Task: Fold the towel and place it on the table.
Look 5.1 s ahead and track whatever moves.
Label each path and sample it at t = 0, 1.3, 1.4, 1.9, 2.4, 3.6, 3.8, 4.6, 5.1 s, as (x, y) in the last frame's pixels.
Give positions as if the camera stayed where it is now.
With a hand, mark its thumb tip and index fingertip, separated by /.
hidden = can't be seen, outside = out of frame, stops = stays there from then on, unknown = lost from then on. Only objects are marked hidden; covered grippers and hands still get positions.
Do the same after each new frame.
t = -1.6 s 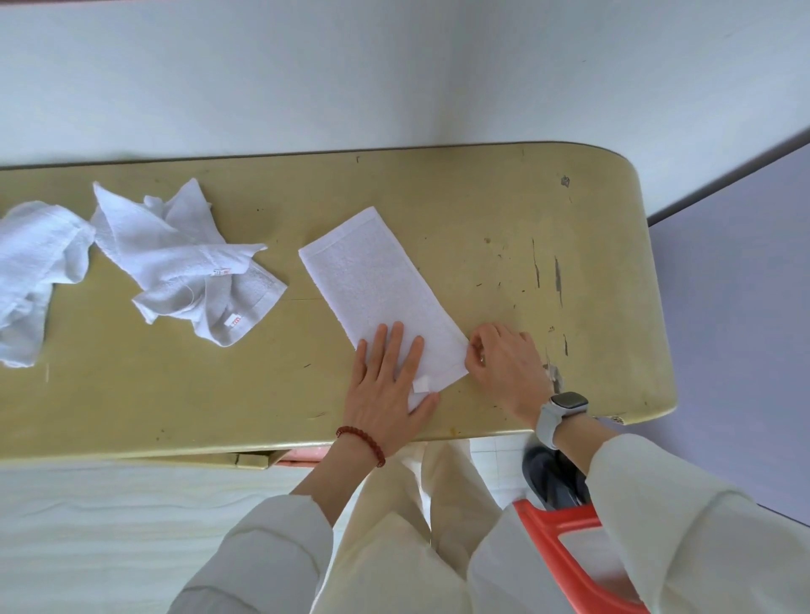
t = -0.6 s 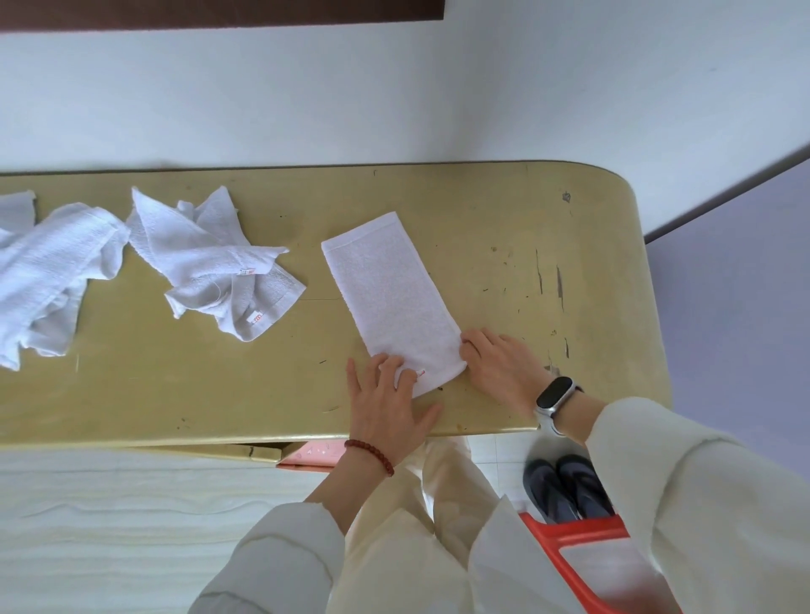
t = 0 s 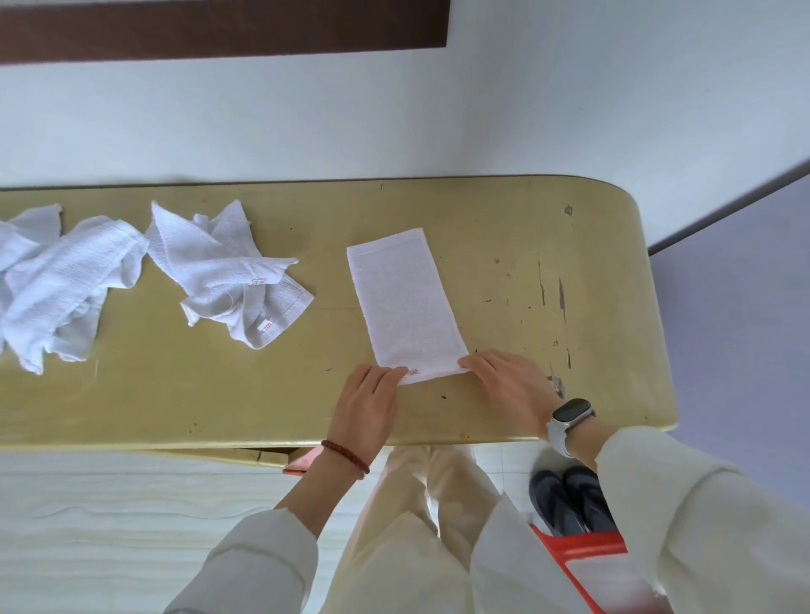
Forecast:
small white towel: (406, 308) (402, 283) (402, 282) (392, 284) (398, 283) (403, 285) (405, 286) (396, 260) (246, 392)
left hand: (387, 382)/(402, 366) (354, 254)/(352, 264) (353, 252)/(351, 263) (348, 247)/(349, 265) (373, 314)/(365, 294) (355, 284)/(358, 287) (360, 281)/(359, 287) (356, 266)/(366, 261) (169, 413)/(167, 405)
right hand: (481, 395)/(467, 367) (427, 237)/(430, 243) (427, 236)/(431, 242) (420, 259)/(406, 243) (393, 288)/(378, 266) (440, 261)/(445, 260) (439, 266)/(442, 276) (427, 231)/(419, 215) (268, 340)/(262, 328)

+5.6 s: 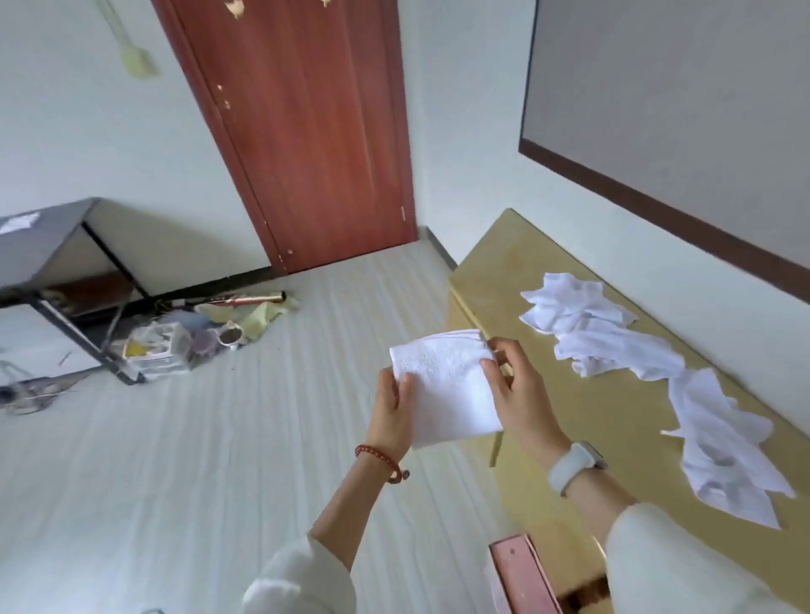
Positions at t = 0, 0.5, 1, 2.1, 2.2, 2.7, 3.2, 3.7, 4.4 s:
small white towel: (447, 387) (116, 330) outside outside outside outside (18, 219) stops
left hand: (407, 369)/(411, 382) (81, 330)/(89, 336) outside outside outside outside (5, 221)/(11, 225) (4, 219)/(8, 216) (10, 217)/(14, 212)
right hand: (484, 361)/(481, 351) (162, 309)/(161, 304) (21, 282)/(26, 282) outside outside (16, 201)/(21, 204) (36, 214)/(40, 217) (34, 212)/(38, 211) (20, 210)/(26, 209)

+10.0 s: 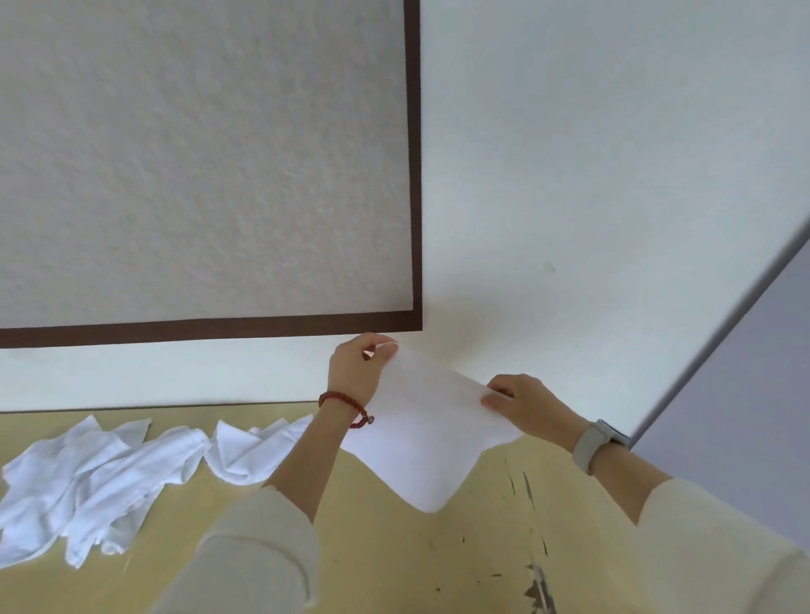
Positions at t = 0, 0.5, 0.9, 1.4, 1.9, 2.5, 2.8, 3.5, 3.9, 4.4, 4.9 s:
small white towel: (424, 428) (434, 413) (442, 543) (442, 520) (445, 524) (447, 523) (450, 522) (445, 524) (396, 517) (390, 510) (391, 502)
left hand: (391, 344)/(396, 346) (352, 433)/(359, 430) (366, 572)/(370, 575) (376, 474)/(381, 476) (378, 477)/(380, 476) (373, 484)/(379, 486) (373, 478)/(373, 488) (423, 513)/(412, 489) (370, 500)/(363, 471) (419, 593)/(399, 598) (403, 577)/(407, 576)
right hand: (486, 395)/(490, 407) (508, 442)/(499, 441) (524, 584)/(515, 583) (506, 480)/(499, 474) (505, 480)/(505, 476) (412, 511)/(412, 486) (417, 508)/(415, 482) (470, 504)/(476, 480) (458, 559)/(450, 547) (467, 556)/(466, 573) (468, 548)/(462, 565)

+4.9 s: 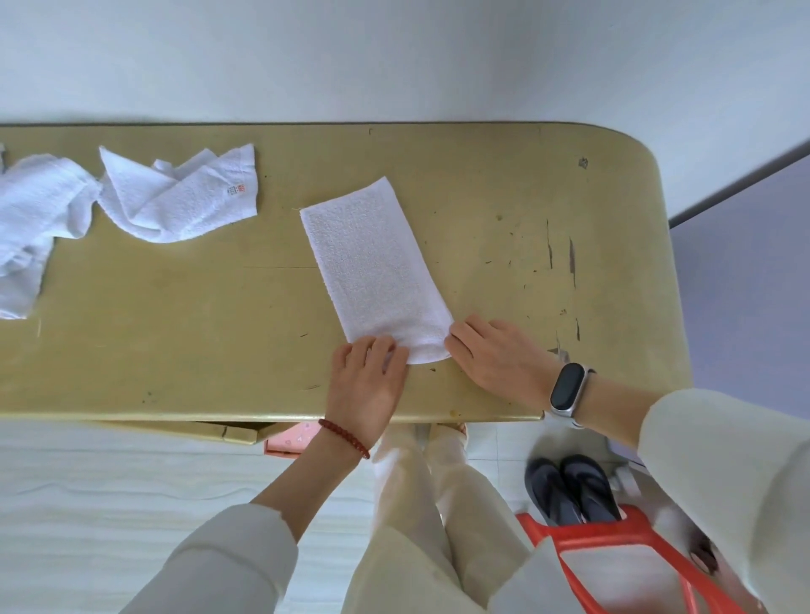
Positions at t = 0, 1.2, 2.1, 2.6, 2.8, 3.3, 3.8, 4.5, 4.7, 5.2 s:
small white towel: (376, 272) (410, 287) (401, 289) (403, 290) (406, 289) (404, 290) (385, 275) outside outside hidden
left hand: (390, 356)/(395, 354) (359, 245)/(365, 258) (370, 294)/(367, 264) (369, 287)/(349, 265) (350, 286)/(344, 284) (356, 279)/(351, 284) (331, 282)/(347, 277) outside unknown
right hand: (478, 332)/(467, 348) (448, 232)/(448, 243) (417, 289)/(410, 265) (424, 270)/(422, 253) (453, 259)/(460, 259) (443, 262)/(449, 267) (425, 239)/(404, 215) outside outside unknown

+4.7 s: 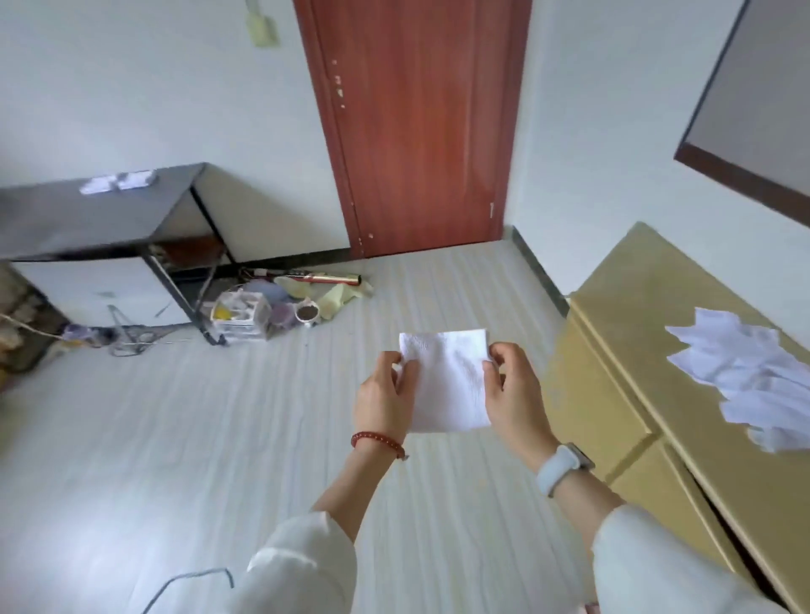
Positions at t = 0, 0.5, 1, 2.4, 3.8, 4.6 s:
small white towel: (447, 381) (177, 272) (40, 225) (81, 171) (104, 181) (104, 181)
left hand: (409, 360)/(403, 364) (145, 268)/(146, 272) (2, 225)/(4, 230) (70, 169)/(73, 172) (94, 182)/(100, 180) (76, 158)/(80, 158)
right hand: (488, 364)/(485, 356) (209, 257)/(206, 254) (67, 214)/(69, 213) (97, 167)/(97, 168) (109, 180)/(115, 179) (96, 153)/(98, 157)

